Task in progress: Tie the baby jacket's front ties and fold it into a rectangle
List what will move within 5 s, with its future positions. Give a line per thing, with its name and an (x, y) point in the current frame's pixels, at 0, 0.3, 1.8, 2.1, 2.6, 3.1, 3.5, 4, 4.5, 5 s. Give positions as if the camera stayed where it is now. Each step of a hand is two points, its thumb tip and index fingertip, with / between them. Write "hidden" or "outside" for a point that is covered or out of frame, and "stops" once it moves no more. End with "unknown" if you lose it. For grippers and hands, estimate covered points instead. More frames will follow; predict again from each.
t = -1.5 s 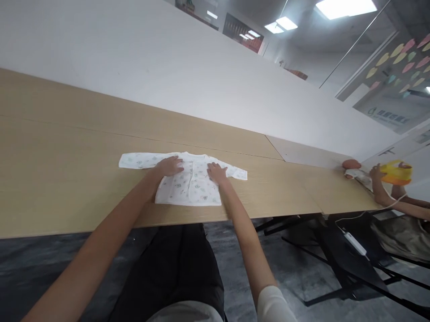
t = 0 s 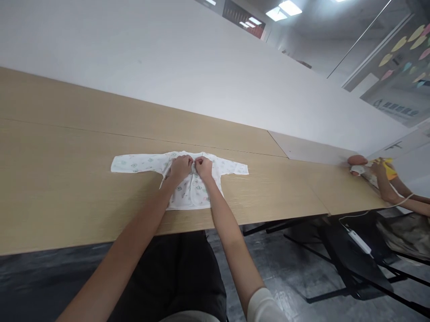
left hand: (190, 161)/(192, 162) (192, 161)/(196, 162) (192, 170)/(192, 172) (191, 169)/(194, 170) (194, 171)/(194, 171) (192, 180)/(185, 182) (191, 181)/(189, 183) (193, 177)/(190, 179) (194, 178)/(195, 178) (195, 180)/(192, 176)
right hand: (197, 162)/(194, 161) (199, 162)/(195, 158) (197, 172)/(196, 175) (196, 169)/(198, 174) (199, 168)/(198, 172) (194, 184)/(197, 186) (193, 182)/(196, 183) (194, 178)/(196, 179) (193, 175)/(198, 179) (196, 175)/(198, 179)

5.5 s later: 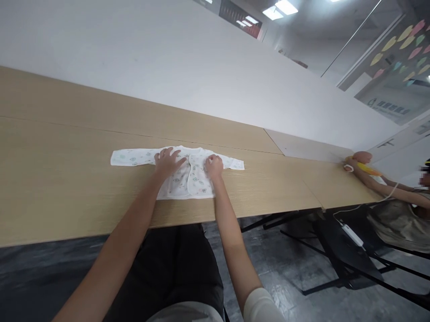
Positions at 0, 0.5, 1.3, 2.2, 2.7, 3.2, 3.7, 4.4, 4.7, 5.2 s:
left hand: (185, 159)/(181, 153) (182, 165)/(176, 156) (187, 159)/(186, 159) (187, 155)/(189, 158) stops
right hand: (208, 160)/(206, 160) (202, 167)/(203, 164) (189, 157)/(187, 159) (194, 158)/(189, 155) (193, 159)/(190, 155) (191, 159)/(191, 156) stops

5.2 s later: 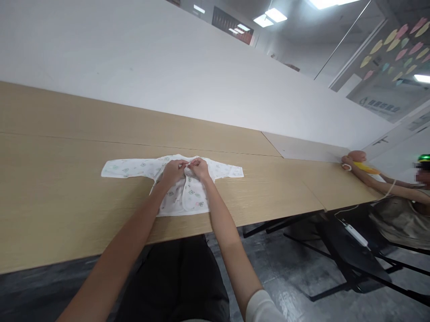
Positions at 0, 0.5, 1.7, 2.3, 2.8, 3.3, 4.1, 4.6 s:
left hand: (185, 165)/(189, 165) (184, 165)/(186, 166) (183, 165)/(187, 163) (189, 174)/(190, 166) (187, 173)/(190, 166) (186, 170)/(186, 163) stops
right hand: (188, 166)/(191, 164) (189, 165)/(191, 164) (184, 177)/(189, 176) (191, 170)/(190, 171) (190, 171)/(188, 169) (191, 170)/(187, 166) (190, 172)/(188, 169) (191, 171)/(190, 169)

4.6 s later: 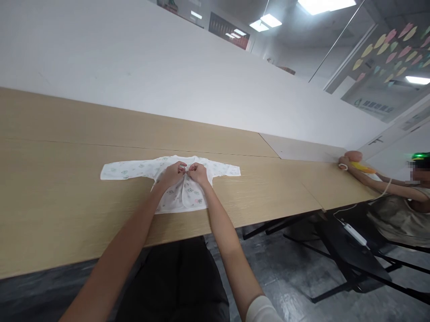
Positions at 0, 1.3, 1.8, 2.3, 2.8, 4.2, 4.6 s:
left hand: (183, 172)/(186, 167) (181, 173)/(187, 167) (182, 178)/(182, 182) (184, 180)/(185, 181) (183, 179)/(186, 180) (187, 182)/(187, 178) (186, 181)/(185, 175)
right hand: (189, 173)/(189, 171) (186, 178)/(187, 178) (183, 181)/(189, 183) (190, 180)/(189, 179) (189, 179)/(185, 175) (187, 180)/(187, 175) (187, 182)/(187, 175)

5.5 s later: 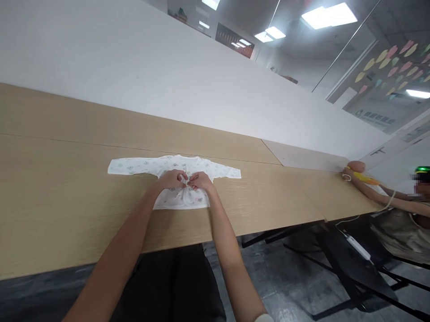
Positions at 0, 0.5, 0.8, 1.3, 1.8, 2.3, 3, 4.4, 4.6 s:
white patterned baby jacket: (184, 182) (183, 183) (183, 183) (183, 184) (186, 160) (184, 177) (188, 192) stops
left hand: (184, 186)/(186, 182) (184, 186)/(185, 184) (185, 186)/(185, 182) (160, 165)/(157, 163) (152, 138)/(148, 137) (134, 176)/(136, 172) (96, 205)/(99, 195) (105, 204)/(104, 198) (106, 205)/(107, 200)
right hand: (187, 185)/(191, 182) (187, 184)/(190, 182) (189, 180)/(190, 179) (213, 169)/(212, 165) (222, 147)/(226, 150) (222, 177)/(224, 178) (249, 204)/(246, 199) (249, 199)/(247, 200) (237, 193)/(232, 191)

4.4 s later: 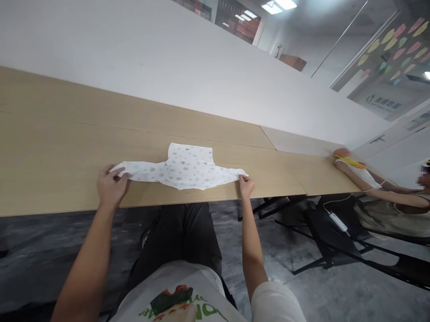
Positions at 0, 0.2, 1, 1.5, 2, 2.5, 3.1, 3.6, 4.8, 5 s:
left hand: (127, 172)/(124, 169) (127, 172)/(127, 170) (127, 173)/(127, 172) (168, 173)/(167, 172) (182, 171)/(185, 167) (181, 174)/(185, 171) (131, 173)/(116, 171) (175, 171)/(174, 166) (164, 191)/(173, 185) (164, 189)/(172, 185)
right hand: (240, 175)/(239, 177) (229, 169)/(225, 168) (187, 181)/(180, 173) (188, 178)/(184, 172) (210, 185)/(208, 177) (215, 184)/(212, 184) (214, 183)/(212, 184) (196, 180)/(192, 180) (211, 193)/(206, 186) (217, 194)/(207, 188)

